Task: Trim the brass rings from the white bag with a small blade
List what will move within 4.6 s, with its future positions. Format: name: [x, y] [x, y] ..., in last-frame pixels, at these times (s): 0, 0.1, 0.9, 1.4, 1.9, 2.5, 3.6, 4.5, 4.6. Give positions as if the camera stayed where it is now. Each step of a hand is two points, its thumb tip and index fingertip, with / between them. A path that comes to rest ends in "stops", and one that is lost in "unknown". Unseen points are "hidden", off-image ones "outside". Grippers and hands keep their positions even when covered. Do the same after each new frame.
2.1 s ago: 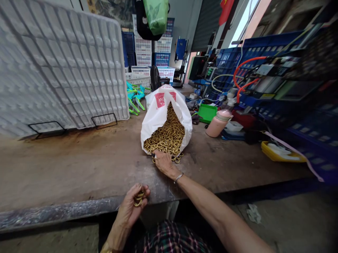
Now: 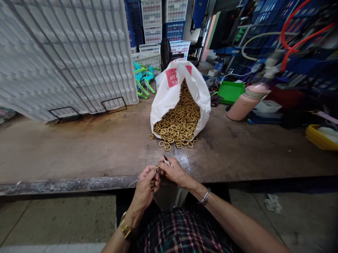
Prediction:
small trimming blade: [166, 161] [165, 161] [161, 170] [159, 161] [159, 146] [162, 156] [161, 161] [157, 172] [156, 168]
bunch of brass rings: [153, 184] [153, 184] [152, 188] [152, 192] [143, 185] [148, 180] [151, 186] hidden hidden
brass ring: hidden hidden hidden hidden hidden [151, 161] [153, 168] [153, 171] [152, 173]
left hand: [157, 168]/[157, 172] [157, 168]/[157, 173] [156, 169]/[156, 174] [155, 173]/[155, 179] [145, 173]/[147, 171] [149, 164]/[150, 162] [153, 169]/[154, 174] [152, 171]/[153, 178] [152, 173]/[153, 181]

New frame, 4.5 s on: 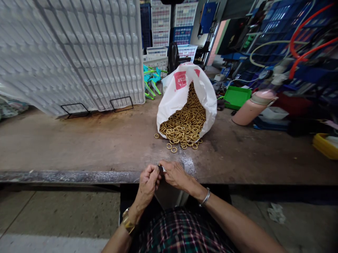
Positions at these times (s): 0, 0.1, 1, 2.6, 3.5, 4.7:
small trimming blade: [162, 169] [161, 166] [153, 142] [170, 161] hidden [171, 160]
bunch of brass rings: hidden hidden [141, 178] hidden [159, 180] [155, 181]
brass ring: [157, 136] [157, 136] hidden hidden [163, 165] [161, 166]
left hand: [158, 168]/[158, 175] [159, 170]/[159, 177] [143, 168]/[144, 168] [160, 168]/[162, 171] [162, 167]/[163, 170] [160, 167]/[159, 171]
right hand: [165, 171]/[161, 169] [166, 168]/[161, 166] [157, 143]/[156, 142] [160, 163]/[163, 165] unknown

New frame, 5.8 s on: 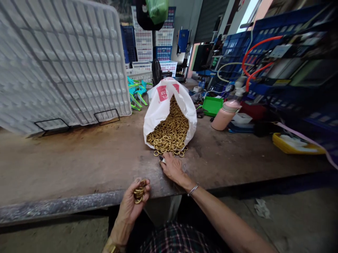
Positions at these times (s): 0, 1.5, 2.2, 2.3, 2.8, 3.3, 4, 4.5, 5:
small trimming blade: [163, 160] [157, 171] [157, 179] [155, 180] [152, 180] [151, 183] [154, 158] [155, 161] [158, 160]
bunch of brass rings: [139, 193] [140, 186] [139, 187] [139, 187] [139, 188] [138, 190] hidden hidden hidden
left hand: [142, 181]/[142, 180] [149, 179]/[150, 183] [147, 179]/[146, 184] [147, 179]/[146, 184] [147, 180]/[148, 187] [148, 184]/[147, 194] unknown
right hand: [163, 162]/[163, 158] [151, 175]/[151, 179] [154, 178]/[151, 181] [155, 182]/[152, 183] [155, 184]/[150, 182] [156, 182]/[153, 181] [160, 159]/[156, 154] [161, 163]/[157, 161] [162, 163]/[156, 159]

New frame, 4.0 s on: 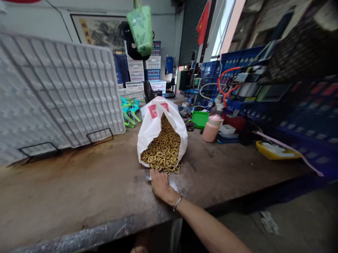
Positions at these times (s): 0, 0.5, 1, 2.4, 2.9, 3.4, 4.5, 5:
small trimming blade: [149, 178] [151, 181] [153, 180] [153, 177] [152, 189] [152, 196] [154, 203] [150, 210]
small bunch of brass rings: hidden hidden [153, 185] [146, 185] [144, 202] [142, 206] [145, 208] [145, 211]
right hand: [155, 178]/[151, 173] [157, 183]/[152, 181] [157, 183]/[151, 178] [147, 183]/[145, 185] [143, 196]/[147, 200] [143, 203]/[146, 209] [151, 204]/[148, 208] [153, 212]/[147, 211]

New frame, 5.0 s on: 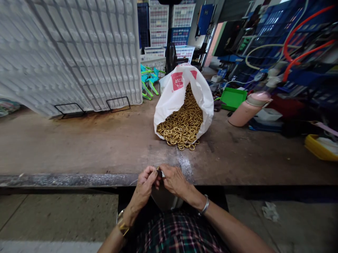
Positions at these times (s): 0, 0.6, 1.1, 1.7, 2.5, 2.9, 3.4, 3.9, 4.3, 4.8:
small trimming blade: [161, 174] [160, 174] [196, 146] [175, 166] [169, 166] [171, 167] [165, 172] [165, 172] [191, 154] [199, 143]
small bunch of brass rings: [158, 173] [158, 174] [160, 172] hidden hidden hidden hidden hidden [162, 176] [156, 180]
brass ring: hidden hidden hidden [168, 164] [161, 169] [164, 168] [163, 168] [164, 168] [165, 170] [161, 170]
left hand: [157, 171]/[158, 177] [159, 174]/[158, 181] [161, 170]/[160, 170] [163, 166]/[162, 165] [161, 169]/[161, 175] [162, 169]/[162, 176] [162, 169]/[162, 176] [163, 170]/[162, 177] [165, 173]/[164, 181] [163, 171]/[162, 166]
right hand: [164, 175]/[159, 174] [166, 174]/[162, 171] [195, 148]/[197, 147] [173, 166]/[170, 164] [162, 165]/[162, 170] [167, 167]/[164, 169] [169, 174]/[164, 171] [167, 175]/[163, 172] [196, 157]/[191, 153] [200, 146]/[200, 143]

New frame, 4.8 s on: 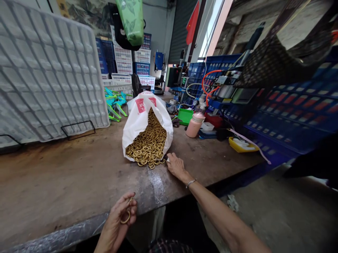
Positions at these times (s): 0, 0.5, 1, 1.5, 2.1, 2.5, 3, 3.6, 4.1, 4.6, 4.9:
small trimming blade: [167, 159] [155, 176] [144, 183] [141, 188] [141, 188] [136, 202] [137, 201] [135, 202] [138, 194] [156, 167] [147, 182]
small bunch of brass rings: [125, 214] [122, 216] hidden hidden hidden hidden hidden hidden hidden [122, 222] [124, 218]
brass ring: hidden [150, 179] [134, 195] [133, 199] [132, 200] [131, 199] [131, 200] [131, 199] [137, 204] hidden hidden
brass ring: hidden hidden [152, 171] [152, 171] [152, 171] [152, 171] [152, 171] [152, 171] [152, 171] [152, 171] [139, 187]
left hand: [132, 199]/[133, 194] [126, 197]/[124, 204] [131, 202]/[133, 195] [131, 199]/[134, 204] [131, 200]/[133, 207] [130, 200]/[131, 208] [132, 202]/[132, 212] [131, 202]/[131, 211] [133, 208]/[135, 218] [127, 203]/[128, 201] [128, 200]/[127, 202]
right hand: [168, 161]/[167, 159] [155, 180]/[153, 176] [138, 194]/[138, 190] [134, 194]/[136, 198] [134, 192]/[133, 199] [139, 204]/[134, 204] [140, 203]/[135, 202] [138, 203]/[134, 201] [143, 198]/[139, 195] [155, 170]/[157, 167] [144, 183]/[143, 182]

